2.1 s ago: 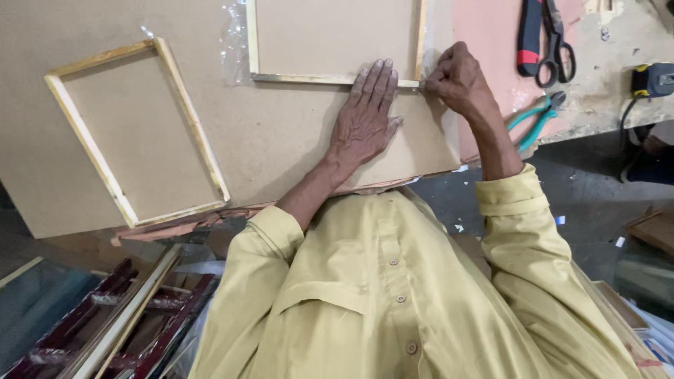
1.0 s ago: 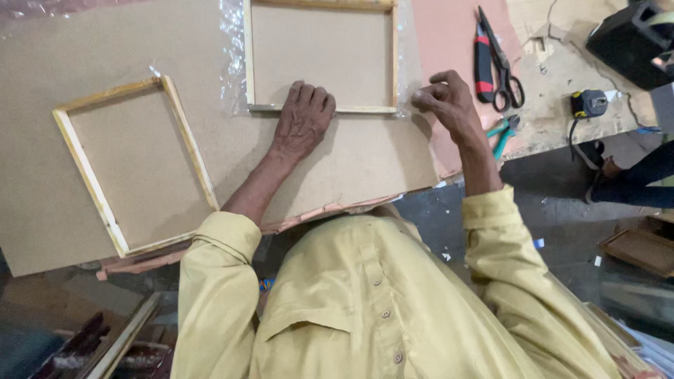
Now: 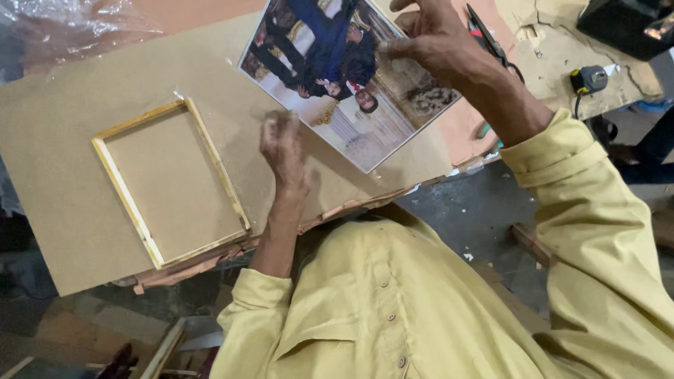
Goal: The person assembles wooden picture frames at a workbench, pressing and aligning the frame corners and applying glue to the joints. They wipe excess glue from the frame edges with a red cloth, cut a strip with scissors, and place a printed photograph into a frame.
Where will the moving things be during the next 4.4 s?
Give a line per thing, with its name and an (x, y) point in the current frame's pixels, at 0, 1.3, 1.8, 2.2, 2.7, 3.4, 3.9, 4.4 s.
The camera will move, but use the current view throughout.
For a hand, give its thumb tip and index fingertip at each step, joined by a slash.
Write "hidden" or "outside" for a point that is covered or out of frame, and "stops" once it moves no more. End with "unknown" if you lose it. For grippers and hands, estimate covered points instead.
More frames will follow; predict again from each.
wooden frame with photograph: (348, 72) (281, 96) (281, 93) (276, 91) (279, 98) (275, 88) (288, 68) (330, 84)
clear plastic film: hidden (290, 125) (295, 183) (319, 127) (340, 103) hidden hidden hidden
left hand: (287, 114)/(274, 107) (275, 84)/(274, 72) (272, 79)/(259, 85) (270, 90)/(251, 81) (272, 93)/(257, 90) (264, 71)/(256, 72) (256, 116)/(230, 112) (315, 59)/(314, 46)
right hand: (383, 48)/(392, 10) (351, 113)/(356, 112) (410, 100)/(350, 112) (354, 112)/(355, 118) (334, 127)/(335, 129) (368, 118)/(370, 116) (331, 52)/(341, 15) (353, 66)/(340, 36)

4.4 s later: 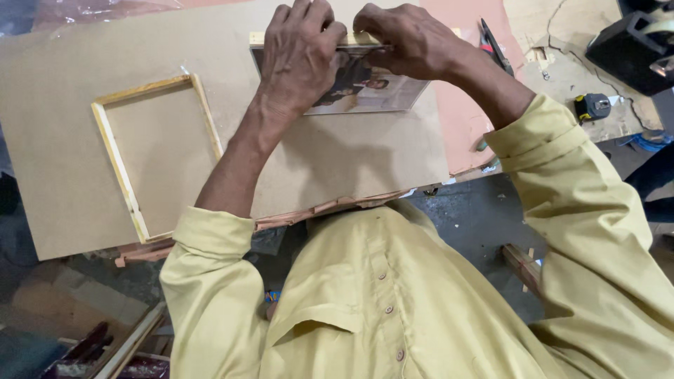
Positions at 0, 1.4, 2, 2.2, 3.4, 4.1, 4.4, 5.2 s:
wooden frame with photograph: (348, 74) (359, 88) (357, 91) (355, 95) (338, 115) (336, 109) (339, 97) (323, 41)
left hand: (336, 48)/(337, 34) (346, 64)/(340, 65) (345, 62)/(333, 68) (340, 67)/(325, 77) (348, 159)/(334, 157) (351, 150)/(346, 138) (342, 124)/(338, 102) (341, 14)/(355, 4)
right hand: (372, 59)/(363, 27) (373, 68)/(381, 61) (369, 58)/(375, 60) (364, 65)/(372, 70) (351, 149)/(354, 146) (417, 141)/(432, 112) (390, 141)/(415, 84) (378, 14)/(384, 7)

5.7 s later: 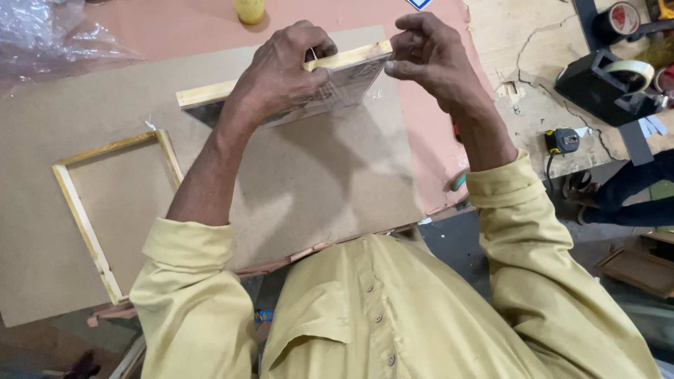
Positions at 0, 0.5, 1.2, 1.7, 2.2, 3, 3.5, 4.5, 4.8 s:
wooden frame with photograph: (290, 93) (290, 87) (293, 90) (296, 89) (292, 90) (291, 92) (290, 95) (285, 141) (283, 144)
left hand: (323, 71)/(325, 55) (322, 70)/(329, 50) (328, 68)/(338, 54) (350, 60)/(340, 51) (359, 58)/(359, 40) (366, 46)/(354, 46) (369, 44)/(349, 48) (360, 162)/(351, 169) (356, 162)/(346, 166)
right hand: (389, 70)/(395, 24) (395, 75)/(394, 35) (378, 64)/(381, 26) (382, 64)/(380, 48) (379, 60)/(388, 57) (376, 55)/(388, 54) (389, 42)/(393, 46) (369, 161)/(375, 157) (366, 161)/(374, 151)

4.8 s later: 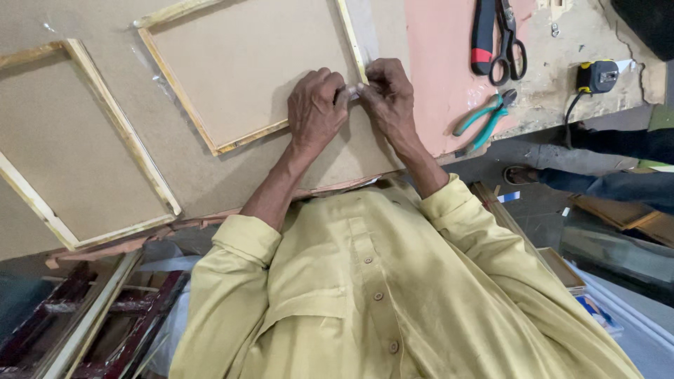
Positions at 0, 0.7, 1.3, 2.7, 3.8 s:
wooden frame with photograph: (256, 61) (261, 61) (271, 76) (267, 74) (271, 67)
left hand: (348, 90)/(336, 94) (298, 46)/(298, 42) (319, 103)/(319, 98) (316, 83)/(304, 90) (351, 79)/(327, 69)
right hand: (361, 88)/(371, 76) (331, 95)/(330, 73) (335, 99)/(333, 76) (335, 78)/(333, 62) (415, 73)/(429, 50)

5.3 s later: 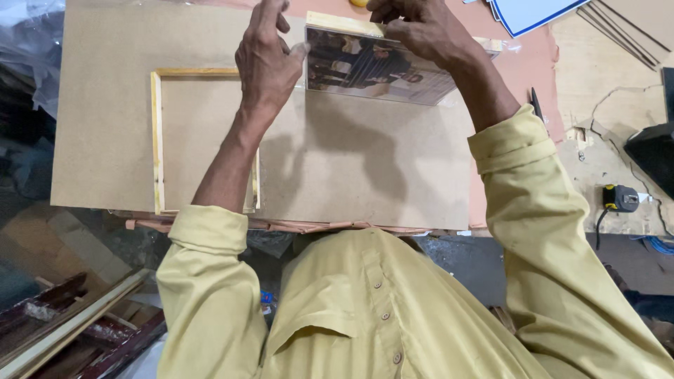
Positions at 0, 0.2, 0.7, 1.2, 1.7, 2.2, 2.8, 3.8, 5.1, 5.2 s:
wooden frame with photograph: (384, 61) (386, 58) (389, 54) (387, 56) (388, 56) (391, 59) (390, 58) (395, 67) (390, 133) (389, 135)
left hand: (310, 49)/(293, 5) (321, 50)/(302, 15) (331, 25)/(322, 14) (325, 38)/outside (322, 35)/(308, 25) (348, 44)/(335, 10) (349, 27)/(333, 20) (347, 24)/(330, 31) (375, 199)/(355, 157) (377, 201)/(356, 157)
right hand: (390, 31)/(372, 9) (385, 31)/(371, 8) (374, 25)/(362, 5) (367, 36)/(350, 3) (367, 42)/(351, 12) (359, 36)/(360, 27) (355, 21)/(359, 22) (354, 23)/(375, 40) (363, 129)/(374, 111) (362, 129)/(368, 112)

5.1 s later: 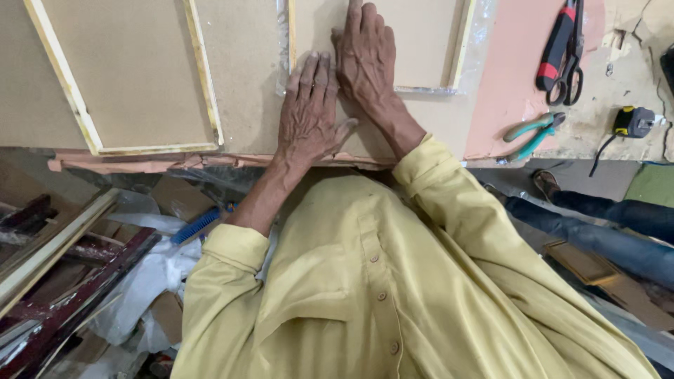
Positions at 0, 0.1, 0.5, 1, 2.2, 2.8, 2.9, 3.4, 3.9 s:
wooden frame with photograph: (379, 32) (377, 34) (384, 24) (384, 29) outside outside (393, 2) (380, 31) (379, 33)
left hand: (357, 123)/(331, 67) (360, 126)/(332, 66) (313, 104)/(269, 39) (309, 91)/(298, 80) outside outside (295, 47)/(287, 45) (296, 110)/(288, 78) (324, 129)/(305, 79)
right hand: (341, 25)/outside (341, 24)/outside (352, 28)/(357, 3) (319, 85)/(311, 70) outside outside (311, 45)/(319, 41) (304, 84)/(313, 72) (323, 41)/(328, 24)

